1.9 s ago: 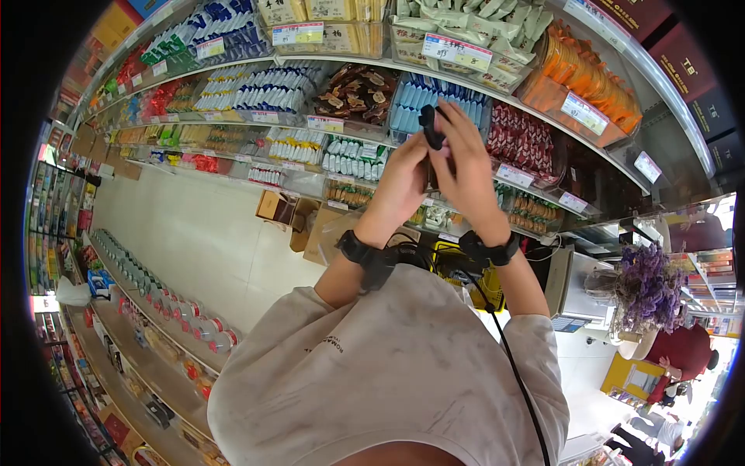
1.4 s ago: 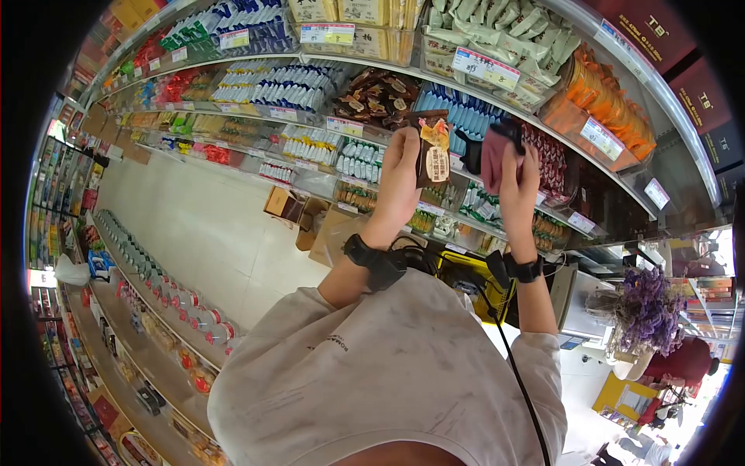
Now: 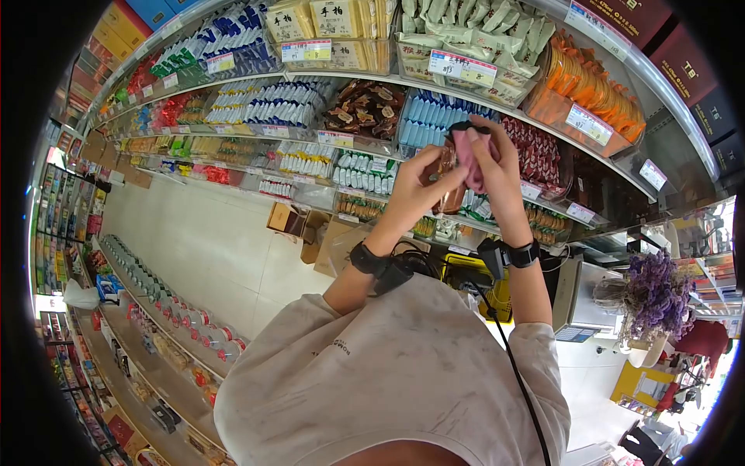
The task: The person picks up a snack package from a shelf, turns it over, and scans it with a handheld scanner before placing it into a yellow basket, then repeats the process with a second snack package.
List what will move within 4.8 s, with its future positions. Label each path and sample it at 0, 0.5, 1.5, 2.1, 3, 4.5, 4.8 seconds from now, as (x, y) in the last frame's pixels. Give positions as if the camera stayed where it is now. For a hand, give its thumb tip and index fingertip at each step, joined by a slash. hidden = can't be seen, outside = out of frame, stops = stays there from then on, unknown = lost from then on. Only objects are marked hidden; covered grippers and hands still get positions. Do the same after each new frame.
pink and black cloth: (470, 151) (441, 180) (449, 191) (480, 190) (563, 212) (487, 198) (461, 178)
brown snack packet: (449, 181) (411, 142) (433, 150) (347, 140) hidden hidden hidden
brown snack packet: hidden hidden hidden hidden hidden (460, 193) (432, 185)
left hand: (461, 172)/(459, 161) (415, 141)/(417, 133) (437, 154)/(425, 130) (357, 142)/(356, 137) (392, 150)/(394, 136) (455, 187)/(452, 173) (427, 184)/(424, 169)
right hand: (478, 130)/(472, 125) (435, 176)/(438, 156) (436, 193)/(439, 187) (474, 184)/(477, 177) (562, 209)/(559, 204) (472, 202)/(476, 208) (446, 172)/(442, 184)

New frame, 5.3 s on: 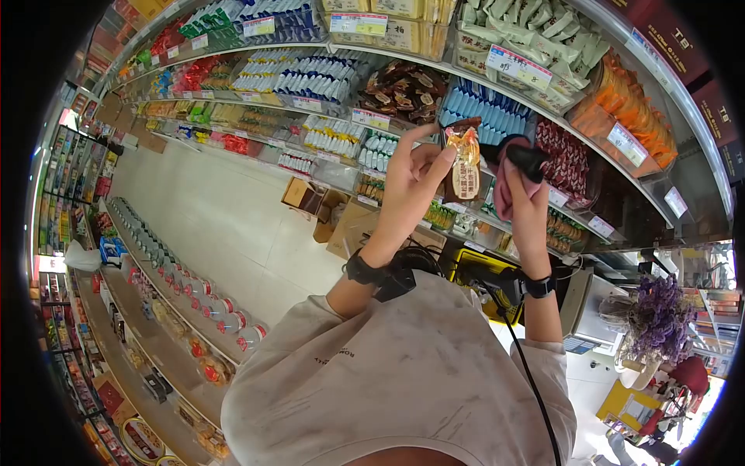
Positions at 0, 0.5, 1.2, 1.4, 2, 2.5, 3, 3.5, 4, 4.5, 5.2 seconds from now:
pink and black cloth: (517, 172) (501, 183) (524, 156) (534, 153) (523, 167) (534, 172) (531, 165) (556, 183) (579, 176) (526, 173) (546, 212)
brown snack packet: (463, 163) (479, 149) (498, 178) (500, 172) (488, 178) (509, 152) (511, 180) (515, 170) (527, 172) (494, 158) (405, 86)
left hand: (450, 151)/(446, 138) (469, 155)/(471, 114) (509, 182)/(497, 148) (508, 172)/(492, 132) (494, 185)/(493, 137) (500, 163)/(496, 150) (510, 165)/(514, 167) (492, 143)/(508, 152) (518, 181)/(515, 152) (498, 170)/(488, 134) (411, 95)/(397, 90)
right hand: (506, 164)/(499, 165) (502, 185)/(488, 175) (525, 145)/(520, 145) (546, 138)/(533, 128) (514, 156)/(509, 156) (517, 176)/(520, 158) (523, 169)/(525, 158) (541, 179)/(536, 164) (570, 172)/(564, 170) (511, 161)/(503, 170) (545, 204)/(540, 212)

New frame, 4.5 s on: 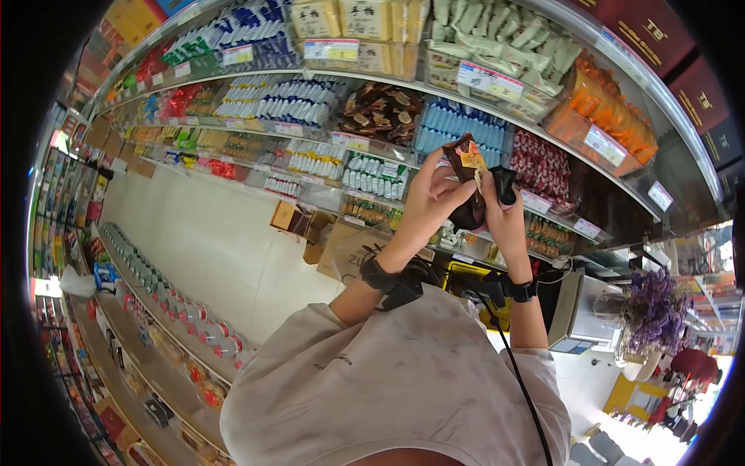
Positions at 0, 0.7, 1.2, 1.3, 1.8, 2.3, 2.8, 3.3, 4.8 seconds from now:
pink and black cloth: (502, 186) (527, 222) (614, 214) (617, 208) hidden hidden hidden hidden (619, 237)
brown snack packet: (468, 175) (382, 107) hidden hidden hidden hidden hidden hidden hidden
left hand: (472, 187)/(461, 152) (387, 116)/(374, 111) (444, 179)/(447, 172) (451, 180)/(451, 172) (467, 187)/(465, 182) (473, 194)/(471, 188) (469, 193)/(466, 189) (454, 199)/(454, 193) (457, 189)/(460, 186)
right hand: (486, 177)/(479, 186) (525, 214)/(520, 222) (604, 205)/(610, 207) (611, 198)/(617, 203) (603, 166)/(613, 167) (599, 163)/(609, 166) (608, 169)/(612, 165) (606, 164)/(609, 162) (619, 230)/(624, 226)

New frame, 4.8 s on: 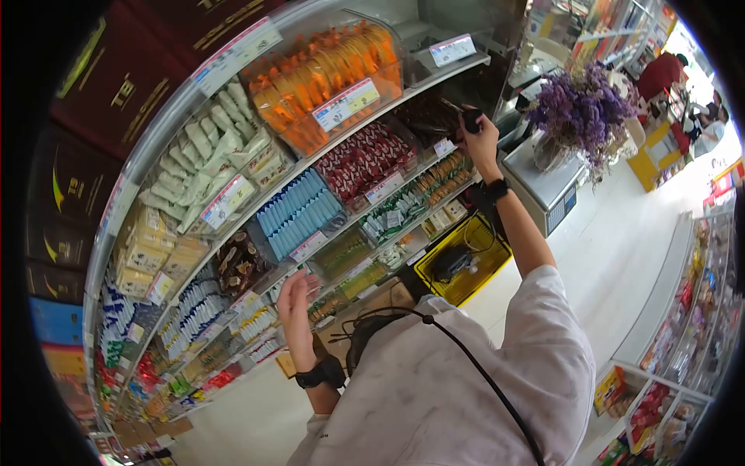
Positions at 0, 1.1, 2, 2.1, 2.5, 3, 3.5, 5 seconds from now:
pink and black cloth: (470, 121) (292, 262) (306, 278) (311, 273) (318, 271) (329, 275) (338, 265) (343, 254)
brown snack packet: (452, 112) hidden hidden hidden (301, 258) (308, 269) (302, 257) (312, 243)
left hand: (301, 281)/(306, 271) (278, 263)/(288, 243) (262, 275)/(293, 241) (270, 273)/(299, 237) (278, 265)/(299, 234) (281, 256)/(313, 239) (283, 251)/(289, 237) (318, 253)/(303, 230)
right hand: (462, 118)/(463, 109) (291, 279)/(290, 250) (315, 324)/(280, 287) (317, 319)/(284, 284) (308, 284)/(309, 247) (317, 259)/(314, 253) (328, 271)/(333, 265) (318, 239)/(320, 240)

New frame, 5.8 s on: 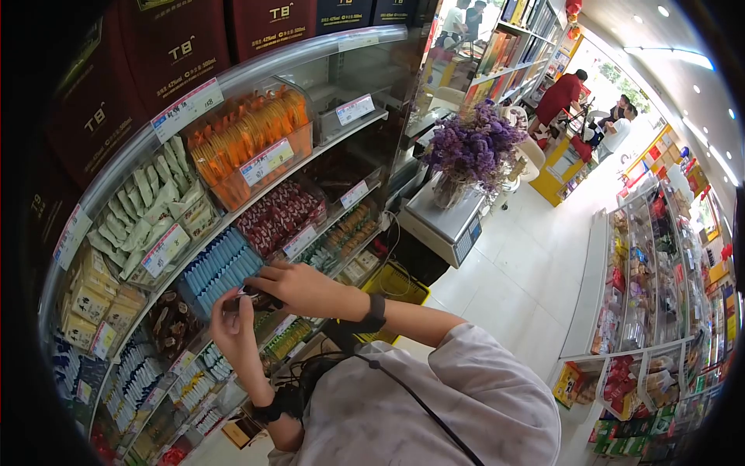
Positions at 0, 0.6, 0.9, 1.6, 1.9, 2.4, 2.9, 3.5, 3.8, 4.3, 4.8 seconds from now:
pink and black cloth: (262, 294) (304, 307) (298, 308) (317, 273) (319, 279) (341, 257) (348, 191) (344, 192) (341, 193) (258, 308) (210, 329)
brown snack packet: (247, 303) (250, 310) (243, 315) (171, 373) (162, 335) hidden hidden hidden hidden hidden hidden
brown snack packet: hidden hidden hidden hidden hidden hidden hidden (332, 177) (319, 194) (222, 339) (231, 362)
left hand: (244, 299)/(235, 288) (219, 315)/(225, 289) (211, 322)/(226, 299) (176, 367)/(166, 370) (170, 321)/(152, 329) (192, 331)/(191, 332) (208, 350)/(171, 347) (213, 354)/(200, 347) (224, 356)/(222, 355) (222, 341)/(219, 330) (223, 356)/(219, 346)
right hand: (271, 305)/(255, 279) (277, 308)/(279, 306) (270, 301)/(269, 307) (302, 259)/(299, 263) (302, 261)/(298, 267) (338, 258)/(330, 247) (338, 196)/(343, 188) (342, 177)/(339, 167) (331, 192)/(331, 194) (243, 307)/(244, 294) (201, 331)/(208, 330)

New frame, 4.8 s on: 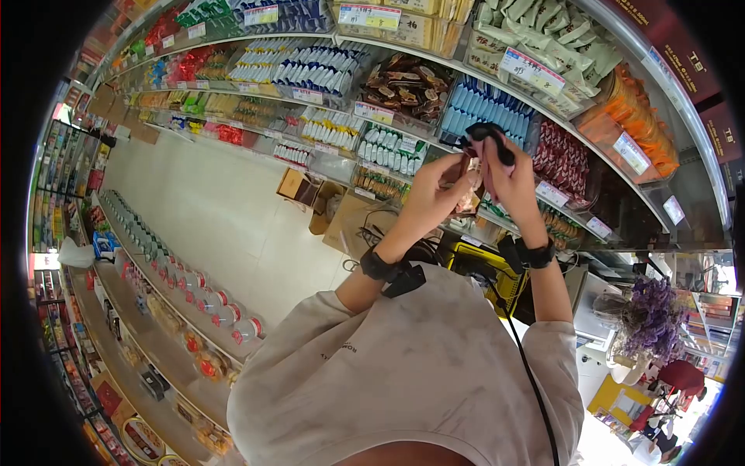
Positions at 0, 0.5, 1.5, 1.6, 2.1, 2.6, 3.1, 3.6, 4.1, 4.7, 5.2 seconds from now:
pink and black cloth: (491, 151) (508, 164) (524, 167) (524, 160) (492, 161) (535, 144) (501, 160) (512, 164) (520, 169) (509, 169) (480, 175)
brown snack packet: (466, 186) (481, 156) (500, 190) (497, 179) (478, 142) (485, 147) (479, 133) (484, 135) (481, 148) (465, 152) (451, 166)
left hand: (473, 177)/(474, 165) (484, 159)/(472, 133) (509, 166)/(513, 155) (501, 158)/(509, 159) (484, 138)/(481, 121) (492, 146)/(487, 131) (474, 142)/(465, 115) (484, 133)/(488, 127) (480, 139)/(484, 131) (463, 155)/(457, 130) (452, 167)/(437, 139)
right hand: (488, 143)/(484, 147) (498, 153)/(497, 161) (525, 158)/(522, 130) (525, 148)/(521, 123) (482, 165)/(475, 155) (548, 142)/(542, 133) (487, 160)/(481, 168) (500, 172)/(493, 158) (511, 162)/(506, 171) (502, 164)/(501, 167) (465, 170)/(461, 182)

